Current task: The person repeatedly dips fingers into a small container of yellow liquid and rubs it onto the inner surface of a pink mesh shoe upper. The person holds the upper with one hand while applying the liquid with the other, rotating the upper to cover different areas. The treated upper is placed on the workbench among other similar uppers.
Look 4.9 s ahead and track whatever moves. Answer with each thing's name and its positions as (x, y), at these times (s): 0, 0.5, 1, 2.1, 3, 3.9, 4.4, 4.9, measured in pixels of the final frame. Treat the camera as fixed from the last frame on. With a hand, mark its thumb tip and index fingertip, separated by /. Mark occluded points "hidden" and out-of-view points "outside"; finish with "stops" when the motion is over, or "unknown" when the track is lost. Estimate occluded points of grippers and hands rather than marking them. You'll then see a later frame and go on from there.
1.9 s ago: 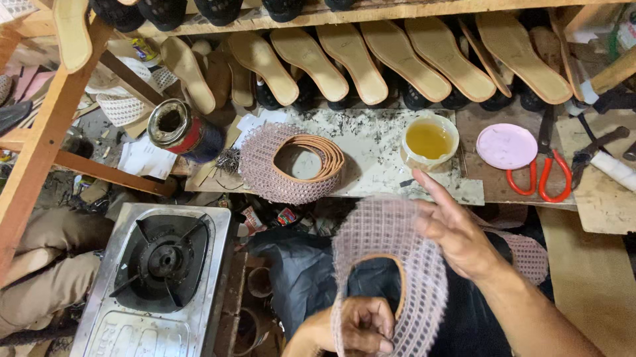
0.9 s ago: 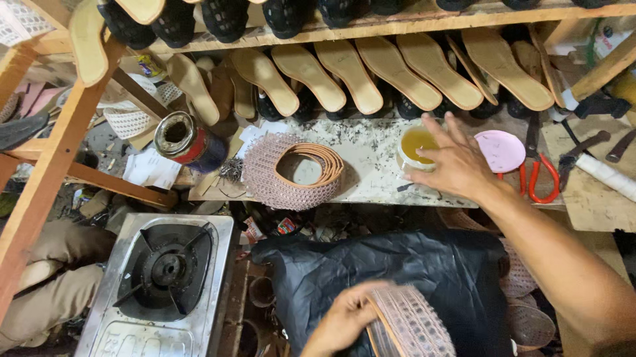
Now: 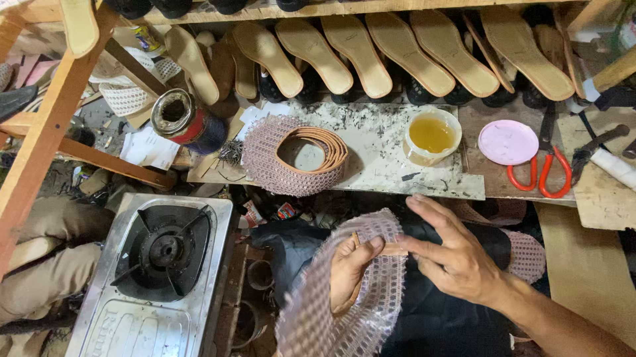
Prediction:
pink mesh shoe upper: (348, 293) (356, 281) (331, 284) (363, 279) (347, 279) (356, 273) (347, 267) (349, 283)
left hand: (375, 238)/(386, 237) (353, 232)/(364, 227) (327, 240)/(330, 231) (368, 235)/(379, 222) (344, 222)/(356, 211) (346, 219)/(364, 216) (339, 211)/(352, 206) (358, 239)/(373, 238)
right hand: (419, 256)/(398, 239) (425, 235)/(410, 218) (423, 194)/(428, 177) (411, 249)/(384, 233) (394, 226)/(381, 194) (401, 250)/(381, 233) (400, 254)/(377, 245) (398, 215)/(394, 191)

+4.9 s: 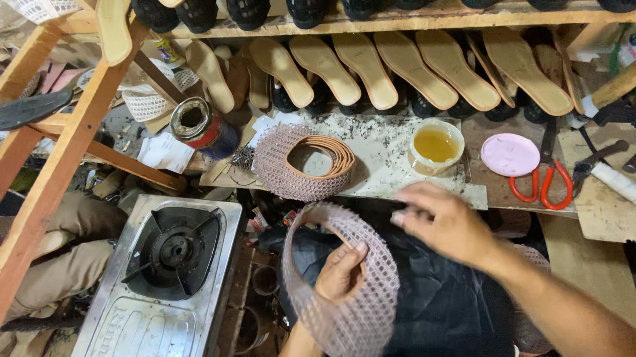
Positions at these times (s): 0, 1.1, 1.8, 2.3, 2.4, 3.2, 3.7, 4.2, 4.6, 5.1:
pink mesh shoe upper: (353, 288) (361, 272) (360, 281) (354, 284) (353, 280) (359, 285) (360, 283) (354, 286) (362, 292) (362, 296)
left hand: (362, 244)/(377, 244) (369, 250)/(384, 243) (369, 244)/(382, 246) (357, 253)/(367, 254) (355, 253)/(366, 251) (365, 253)/(380, 251) (374, 265)/(390, 261) (373, 265)/(385, 259) (373, 267)/(387, 263) (373, 275)/(390, 266)
right hand: (402, 222)/(398, 199) (416, 258)/(390, 243) (399, 263)/(389, 224) (430, 165)/(439, 144) (431, 175)/(442, 176) (418, 259)/(397, 245) (408, 250)/(390, 243) (399, 271)/(389, 224) (422, 169)/(434, 138) (419, 246)/(402, 232)

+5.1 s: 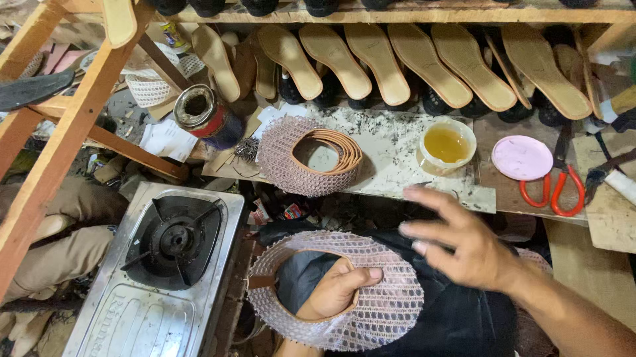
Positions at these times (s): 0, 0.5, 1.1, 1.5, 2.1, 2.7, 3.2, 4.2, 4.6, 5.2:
pink mesh shoe upper: (363, 295) (369, 301) (361, 296) (372, 299) (372, 301) (361, 290) (360, 290) (349, 288) (358, 297) (340, 282)
left hand: (375, 274)/(392, 266) (387, 291)/(402, 284) (373, 282)/(389, 278) (389, 291)/(406, 278) (386, 292)/(403, 281) (365, 263)/(377, 257) (370, 262)/(378, 250) (373, 280)/(382, 258) (383, 296)/(392, 273) (332, 239)/(336, 232)
right hand: (423, 247)/(407, 232) (420, 238)/(392, 229) (434, 174)/(444, 157) (422, 276)/(396, 266) (423, 278)/(404, 273) (418, 267)/(407, 248) (429, 167)/(445, 136) (419, 259)/(397, 249) (410, 259)/(388, 253) (434, 207)/(422, 185)

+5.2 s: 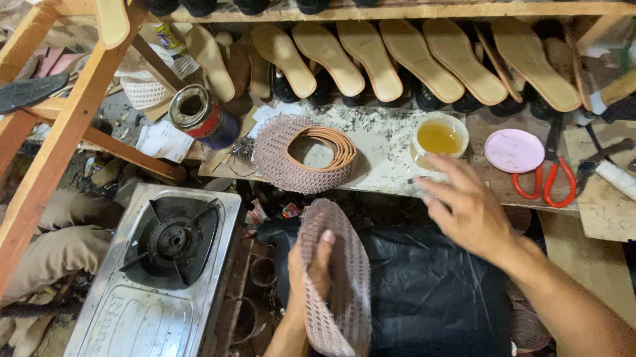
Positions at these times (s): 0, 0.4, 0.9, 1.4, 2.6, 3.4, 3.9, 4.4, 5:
pink mesh shoe upper: (338, 278) (341, 275) (359, 270) (359, 275) (356, 270) (358, 269) (355, 262) stops
left hand: (329, 235)/(333, 229) (335, 238)/(344, 232) (364, 245)/(373, 224) (372, 267)/(382, 235) (356, 242)/(360, 227) (360, 239)/(368, 225) (370, 244)/(376, 251) (363, 249)/(375, 254) (371, 247)/(379, 234)
right hand: (429, 201)/(417, 179) (428, 171)/(440, 145) (405, 252)/(391, 229) (419, 247)/(397, 241) (431, 174)/(438, 172) (408, 247)/(386, 240) (410, 198)/(410, 169) (429, 175)/(436, 170) (416, 261)/(394, 250)

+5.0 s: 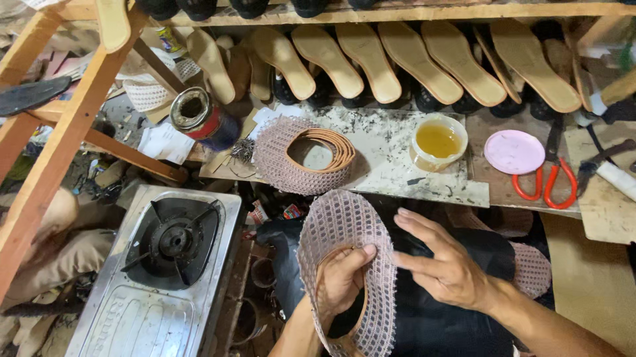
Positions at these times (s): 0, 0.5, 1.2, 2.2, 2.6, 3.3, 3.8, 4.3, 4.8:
pink mesh shoe upper: (353, 263) (350, 256) (345, 251) (340, 235) (346, 235) (337, 248) (332, 230) (343, 237) (298, 250)
left hand: (370, 249)/(379, 236) (361, 235)/(375, 232) (357, 247)/(366, 245) (361, 228)/(371, 223) (360, 232)/(364, 219) (350, 242)/(358, 235) (358, 231)/(366, 223) (367, 237)/(375, 228) (344, 236)/(348, 234)
right hand: (415, 263)/(392, 252) (395, 272)/(388, 238) (432, 160)/(443, 152) (414, 278)/(393, 267) (412, 266)/(395, 259) (411, 217)/(413, 197) (408, 297)/(388, 287) (403, 292)/(387, 286) (385, 314)/(403, 258)

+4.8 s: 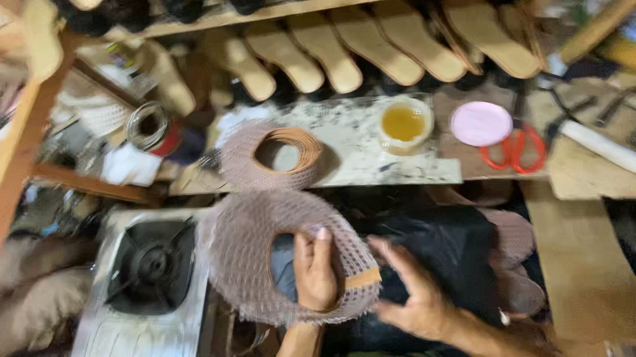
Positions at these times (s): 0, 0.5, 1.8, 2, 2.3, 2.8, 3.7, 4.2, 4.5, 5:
pink mesh shoe upper: (283, 253) (375, 209) (530, 293) (534, 291) (530, 292) stops
pink mesh shoe upper: (266, 156) (266, 156) (266, 156) (266, 156) (266, 156) (266, 156) (266, 156) (266, 156) (264, 161) (348, 217)
left hand: (325, 233)/(329, 230) (333, 231)/(335, 217) (333, 237)/(337, 226) (334, 238)/(337, 228) (331, 241)/(334, 231) (330, 242)/(333, 231) (322, 241)/(326, 233) (293, 200)/(281, 173) (298, 191)/(291, 175) (354, 275)/(353, 268)
right hand: (376, 304)/(385, 246) (449, 272)/(496, 221) (474, 310)/(499, 278) (496, 309)/(525, 281) (530, 295)/(577, 288) (523, 299)/(554, 294) outside (564, 261)/(576, 252) (545, 226)/(555, 216) (423, 229)/(444, 175)

